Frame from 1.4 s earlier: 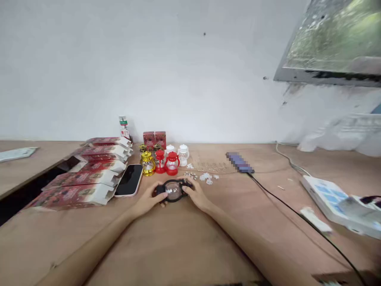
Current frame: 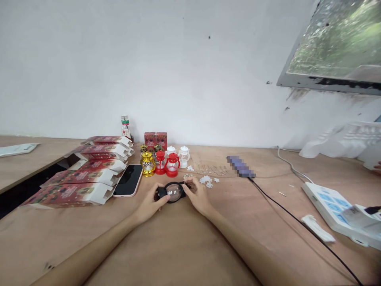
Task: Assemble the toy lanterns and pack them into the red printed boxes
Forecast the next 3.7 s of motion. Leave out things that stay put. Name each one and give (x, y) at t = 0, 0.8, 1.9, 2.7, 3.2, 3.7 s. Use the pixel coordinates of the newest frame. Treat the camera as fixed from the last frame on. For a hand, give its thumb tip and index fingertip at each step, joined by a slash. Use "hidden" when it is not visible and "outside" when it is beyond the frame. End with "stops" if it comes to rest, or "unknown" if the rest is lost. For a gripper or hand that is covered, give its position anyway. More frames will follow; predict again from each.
black toy lantern: (173, 192) (168, 185) (161, 178) stops
thin wire lantern handle: (188, 182) (188, 181) (176, 194) (177, 201) (184, 191) (218, 157)
left hand: (172, 196)/(165, 192) (165, 182)/(162, 185) (155, 177)/(156, 179) stops
right hand: (184, 185)/(183, 183) (188, 178)/(188, 179) (181, 187)/(181, 186) (182, 193)/(176, 193) (185, 184)/(183, 182) (217, 152)/(215, 153)

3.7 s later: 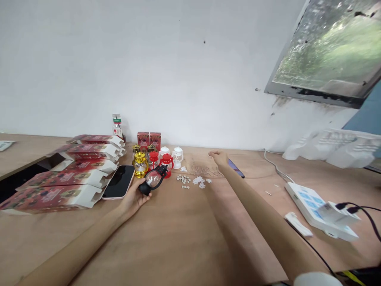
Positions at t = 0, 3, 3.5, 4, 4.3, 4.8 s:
black toy lantern: (154, 180) (158, 185) (162, 190) (153, 191) (158, 199) (160, 200)
white battery cover: hidden hidden hidden (154, 192) (160, 200) (163, 200)
left hand: (148, 179)/(149, 180) (153, 183)/(152, 185) (158, 189)/(153, 185) (158, 195)/(157, 179) (160, 202)/(165, 188) (158, 205)/(166, 191)

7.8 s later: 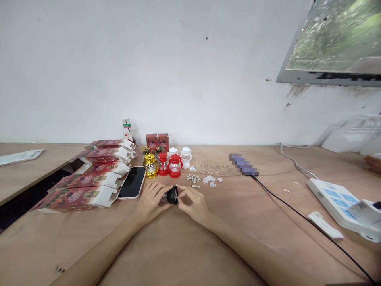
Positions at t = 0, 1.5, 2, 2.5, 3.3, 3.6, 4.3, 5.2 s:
left hand: (172, 200)/(174, 187) (172, 200)/(173, 187) (170, 200)/(168, 188) (172, 203)/(176, 188) (169, 201)/(171, 183) (167, 201)/(169, 186) (172, 202)/(166, 189) (165, 194)/(165, 185)
right hand: (180, 198)/(179, 202) (207, 178)/(205, 179) (202, 178)/(200, 179) (182, 197)/(177, 198) (184, 195)/(182, 199) (183, 195)/(181, 197) (183, 192)/(181, 195) (188, 187)/(184, 189)

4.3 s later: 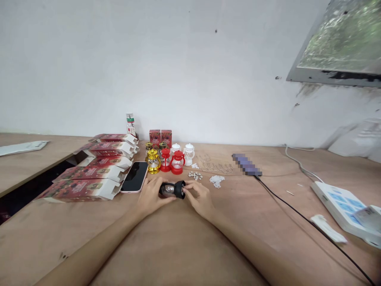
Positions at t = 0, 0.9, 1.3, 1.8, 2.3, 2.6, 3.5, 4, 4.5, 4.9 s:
black toy lantern: (173, 190) (170, 186) (170, 187) (167, 182) (169, 183) (172, 184) (146, 169) (151, 172) (185, 177) (195, 159)
pile of silver button batteries: (195, 176) (195, 176) (195, 176) (195, 176) (193, 175) (192, 175) (192, 175) (195, 184) (198, 185) (199, 184)
left hand: (174, 197)/(168, 185) (167, 189)/(167, 181) (162, 183)/(172, 183) (164, 188)/(178, 186) (169, 194)/(179, 193) (174, 196)/(182, 197) (155, 178)/(166, 176) (154, 175)/(149, 159) (185, 181)/(186, 165) (193, 165)/(199, 152)
right hand: (185, 189)/(183, 191) (190, 183)/(186, 186) (193, 188)/(188, 190) (180, 209)/(180, 186) (186, 180)/(191, 171) (186, 178)/(193, 172) (191, 176)/(192, 174) (191, 182)/(188, 181) (193, 186)/(190, 181) (194, 185)/(192, 183)

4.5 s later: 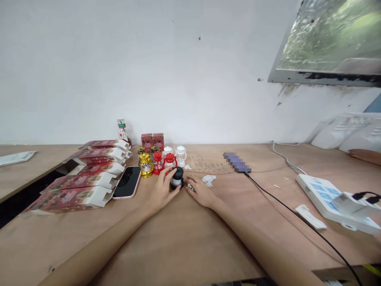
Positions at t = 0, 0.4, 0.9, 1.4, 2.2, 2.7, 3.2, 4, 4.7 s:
black toy lantern: (177, 180) (187, 161) (185, 163) stops
pile of silver button batteries: (190, 187) (191, 185) (190, 185) (190, 191) (183, 198) (178, 198) stops
left hand: (177, 183)/(177, 168) (185, 167)/(190, 154) (188, 175)/(191, 162) (195, 198)/(192, 179) (180, 202)/(183, 195) (179, 200)/(181, 199) (180, 206)/(179, 192) (178, 201)/(179, 197) (179, 199)/(179, 191)
right hand: (186, 187)/(183, 183) (187, 187)/(185, 185) (194, 182)/(190, 179) (193, 178)/(186, 175) (183, 208)/(180, 194) (182, 198)/(181, 199) (183, 201)/(180, 189) (187, 197)/(184, 199) (183, 196)/(182, 192)

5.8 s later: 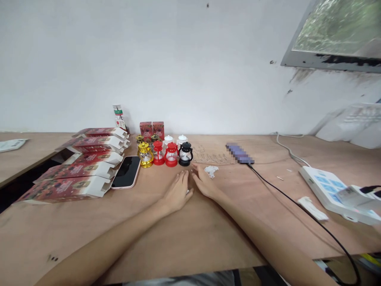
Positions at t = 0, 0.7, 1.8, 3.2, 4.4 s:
pile of silver button batteries: (189, 189) hidden (195, 174) hidden hidden
closed red printed box: (146, 129) (146, 129) hidden (170, 177) (174, 181)
left hand: (192, 189)/(190, 173) (202, 168)/(204, 160) unknown
right hand: (194, 174)/(190, 164) (211, 163)/(211, 158) (179, 198)/(171, 207) (188, 176)/(184, 166) (191, 174)/(186, 164)

